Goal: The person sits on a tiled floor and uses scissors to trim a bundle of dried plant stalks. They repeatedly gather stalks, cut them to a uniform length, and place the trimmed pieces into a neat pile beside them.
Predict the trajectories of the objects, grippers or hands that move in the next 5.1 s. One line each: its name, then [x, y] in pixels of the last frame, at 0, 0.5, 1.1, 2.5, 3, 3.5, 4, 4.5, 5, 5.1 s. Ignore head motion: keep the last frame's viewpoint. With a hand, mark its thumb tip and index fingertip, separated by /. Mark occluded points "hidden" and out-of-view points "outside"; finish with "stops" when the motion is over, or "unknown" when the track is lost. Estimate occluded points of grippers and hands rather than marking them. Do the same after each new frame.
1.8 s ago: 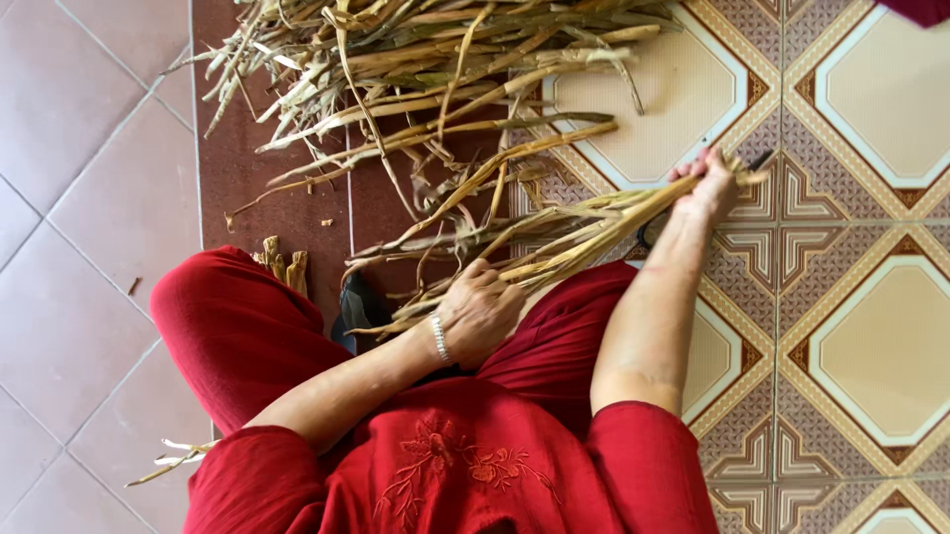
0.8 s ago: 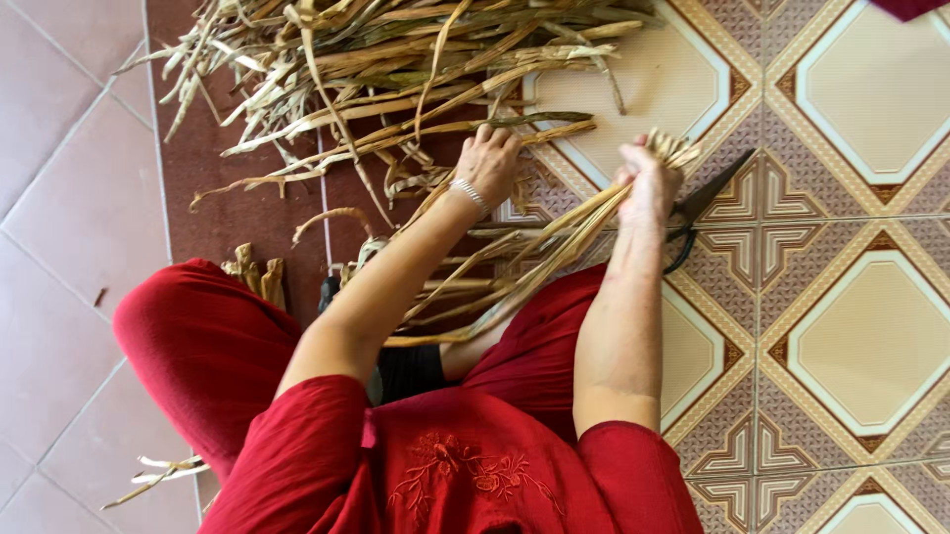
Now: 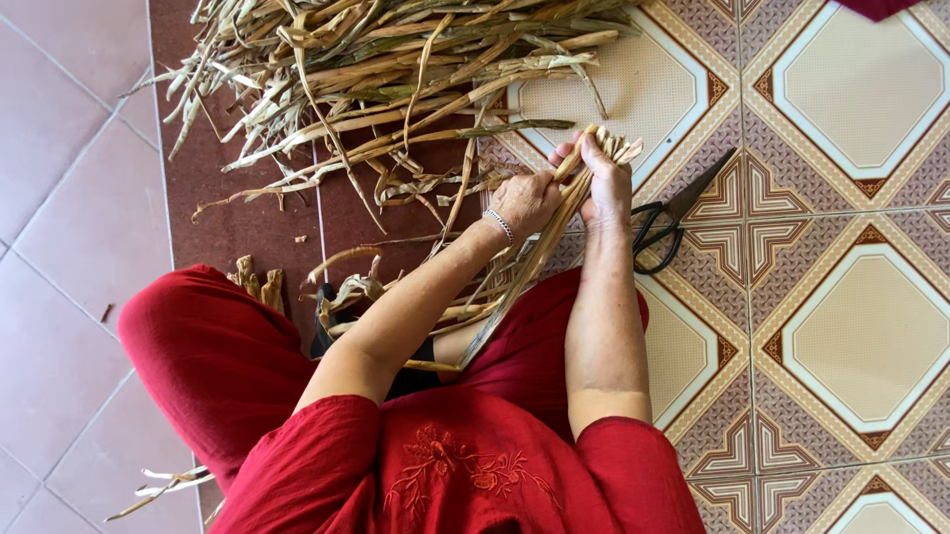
bundle of dried stalks: [537, 249] [530, 253] [535, 239] hidden hidden hidden [453, 250] [428, 140] [385, 91] [374, 94]
left hand: [554, 186]/[553, 184] [573, 180]/[572, 160] [496, 287]/[485, 284] [467, 209]/[471, 193] [425, 183]/[424, 173] [485, 199]/[551, 209] [483, 200]/[502, 188] [507, 74]/[500, 66] [440, 55]/[448, 50] [433, 49]/[439, 63]
right hand: [589, 136]/[577, 133] [593, 144]/[591, 140] [655, 148]/[645, 154] unknown

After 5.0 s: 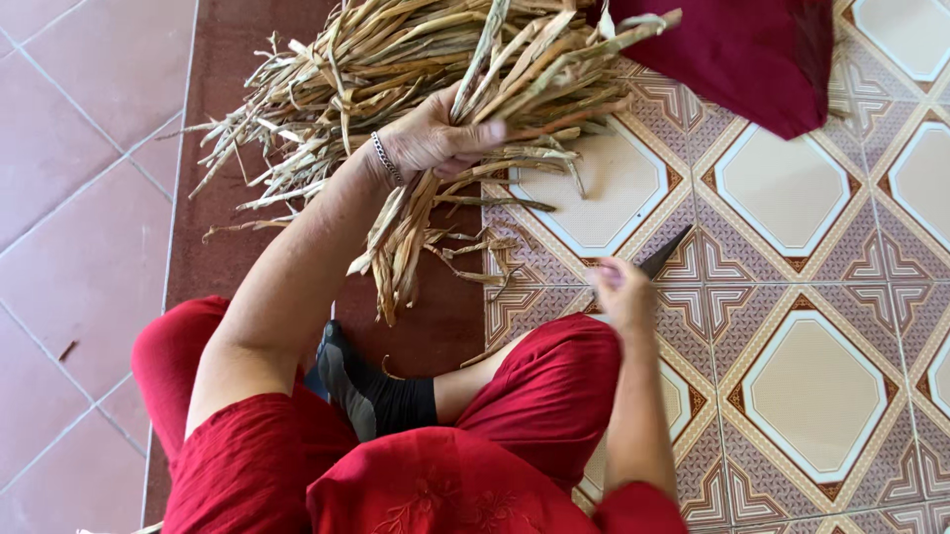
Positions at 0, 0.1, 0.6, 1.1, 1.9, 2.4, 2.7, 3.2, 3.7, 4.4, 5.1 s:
black scissors: [653, 263] [646, 271] [657, 275] [457, 231] [450, 249] [412, 264] [394, 260] [343, 282] [356, 270] [391, 289] [393, 296]
bundle of dried stalks: [453, 148] [441, 150] [351, 125] [341, 162] [355, 185] [331, 199] [307, 215] [259, 240] [285, 238] [303, 251] [312, 252]
left hand: [502, 126]/[502, 124] [494, 122]/[493, 134] [396, 138]/[388, 144] [380, 141]/[382, 163] [391, 177]/[386, 200] [359, 181]/[376, 194] [341, 212]/[355, 219] [287, 233]/[298, 250] [312, 243]/[325, 228] [325, 270]/[348, 239] [325, 260]/[346, 254]
right hand: [587, 274]/[598, 262] [603, 281]/[621, 278] [647, 272]/[663, 273] [503, 263]/[464, 234] [459, 277]/[453, 262] [459, 299]/[431, 256] [456, 287]/[417, 244] [408, 290]/[391, 272] [406, 292]/[425, 241] [473, 292]/[427, 275] [468, 318]/[427, 274]

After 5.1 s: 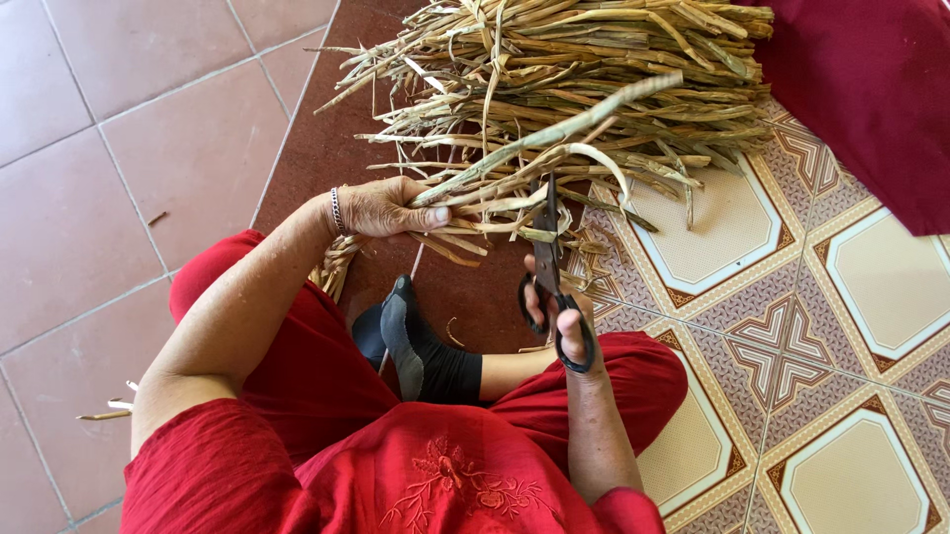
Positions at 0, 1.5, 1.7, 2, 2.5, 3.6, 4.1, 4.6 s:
black scissors: [551, 274] [643, 261] [664, 267] [649, 261] [630, 269] [616, 254] [634, 282] [623, 272]
bundle of dried stalks: [430, 205] [315, 111] [269, 217] [218, 335] [265, 348] hidden hidden hidden
bunch of trimmed dried stalks: [332, 267] [332, 267] [332, 267] [332, 267] [332, 267] [204, 309] [231, 174] [702, 144]
left hand: [448, 217]/[459, 217] [348, 97]/[342, 102] unknown
right hand: [573, 318]/[531, 261] [646, 253]/[627, 256] [666, 254]/[656, 263] [667, 241]/[656, 254] [653, 239]/[652, 258] [642, 240]/[640, 259] [635, 264]/[637, 277] [568, 261]/[581, 271]

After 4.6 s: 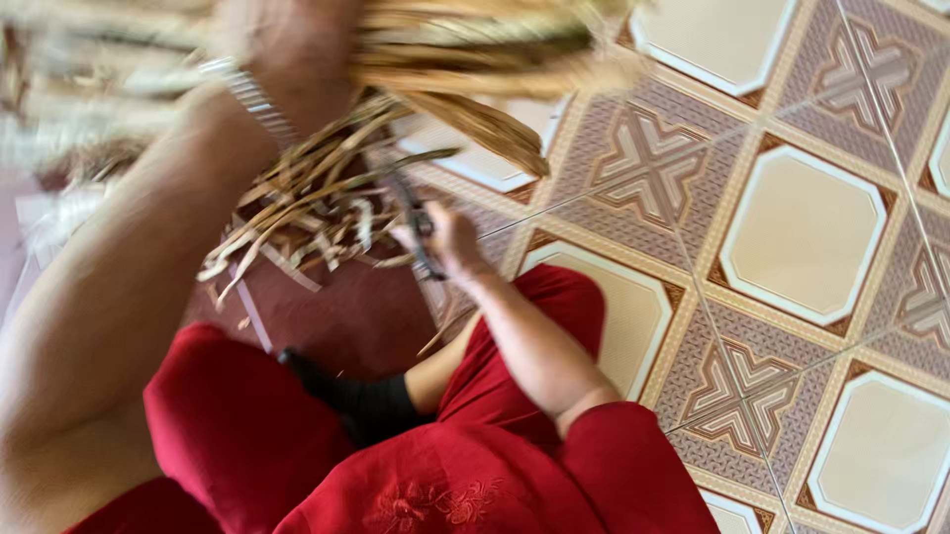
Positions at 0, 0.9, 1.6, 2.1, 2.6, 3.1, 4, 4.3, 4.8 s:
black scissors: [413, 220] [425, 199] [457, 157] [459, 158] [443, 201] stops
bunch of trimmed dried stalks: [327, 52] [591, 108] [582, 74] stops
small bunch of long dried stalks: hidden hidden hidden hidden [372, 194] [425, 221] [469, 289] [442, 289] [447, 303]
left hand: [351, 55]/[368, 5] [546, 151]/[622, 133] [392, 97]/[397, 86] [387, 134]/[384, 128] [406, 188]/[397, 185] [493, 200]/[484, 207] [406, 378]/[396, 381] [337, 396]/[331, 397] [414, 183]/[405, 154]
right hand: [393, 229]/[418, 223] [397, 214]/[414, 207] [442, 173]/[458, 170] [487, 189]/[500, 185] [492, 191]/[505, 200] [550, 128]/[528, 131] [579, 136]/[568, 141] [584, 130]/[565, 139] [531, 126]/[509, 141]

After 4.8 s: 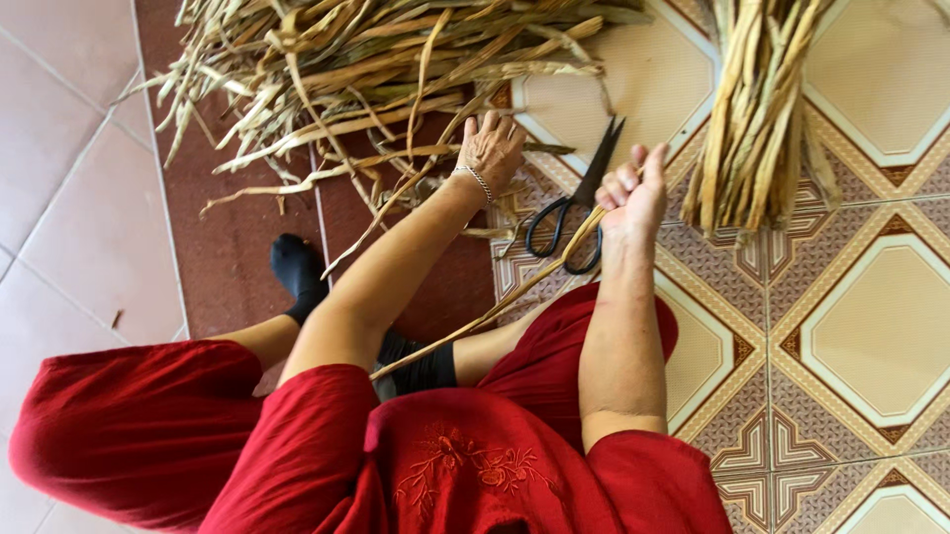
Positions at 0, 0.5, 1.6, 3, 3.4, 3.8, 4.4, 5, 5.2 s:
small bunch of long dried stalks: [512, 294] [520, 298] [548, 253] [571, 279] [590, 285] [579, 268] [538, 255] [521, 276] [523, 284]
pale dried stalk with curly tail: hidden hidden hidden hidden hidden hidden hidden [407, 204] [419, 236]
left hand: [517, 163]/[518, 131] [566, 176]/[563, 181] [482, 338]/[469, 339] [356, 235]/[355, 220] [495, 305]/[503, 290] [498, 195]/[528, 161] [314, 200]/[315, 188] [458, 178]/[458, 162] [455, 215]/[459, 205]
right hand: [665, 144]/[635, 152] [602, 143]/[587, 146] [717, 160]/[706, 161] [750, 157]/[732, 170] [761, 158]/[744, 173] [729, 145]/[707, 159] [665, 128]/[645, 138] [593, 145]/[585, 154] [564, 157]/[554, 167]

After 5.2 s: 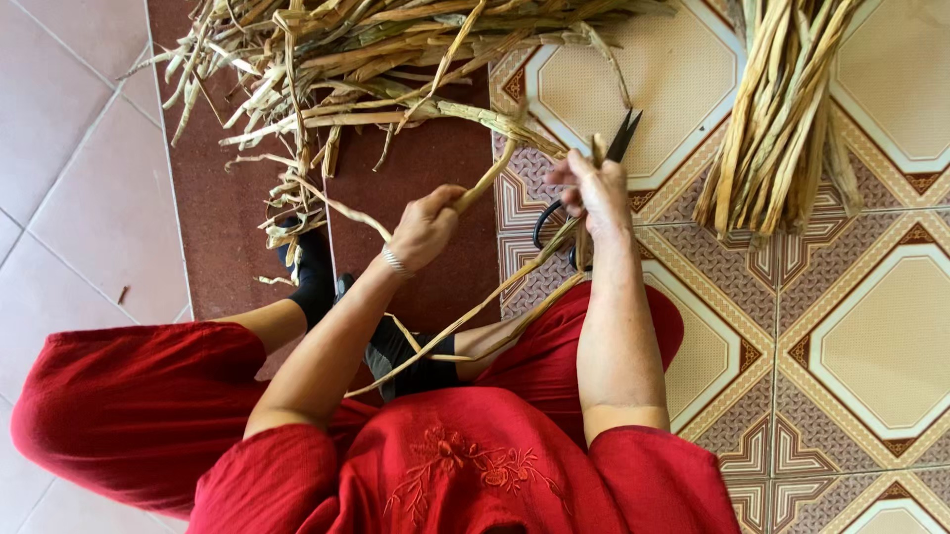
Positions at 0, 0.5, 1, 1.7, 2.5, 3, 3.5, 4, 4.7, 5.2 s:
small bunch of long dried stalks: [527, 279] [522, 269] [527, 247] [573, 228] [535, 232] [530, 250] [548, 242] [560, 244] [547, 253] [546, 248]
pale dried stalk with curly tail: [423, 225] [470, 217] [477, 279] [475, 261] [496, 231] [483, 248] hidden hidden hidden hidden
left hand: [460, 206]/[465, 195] [475, 221]/[487, 212] [578, 155]/[574, 139] [584, 235]/[571, 237] [398, 250]/[397, 236] [464, 100]/[463, 87] [620, 145]/[600, 143] [593, 232]/[580, 230] [424, 288]/[414, 292] [533, 101]/[525, 78]
right hand: [575, 150]/[564, 161] [596, 139]/[573, 139] [595, 135]/[578, 125] [682, 122]/[679, 123] [691, 126]/[669, 126] [653, 106]/[620, 121] [643, 125]/[619, 129] [706, 139]/[692, 141] [722, 147]/[708, 151] [685, 124]/[651, 138]

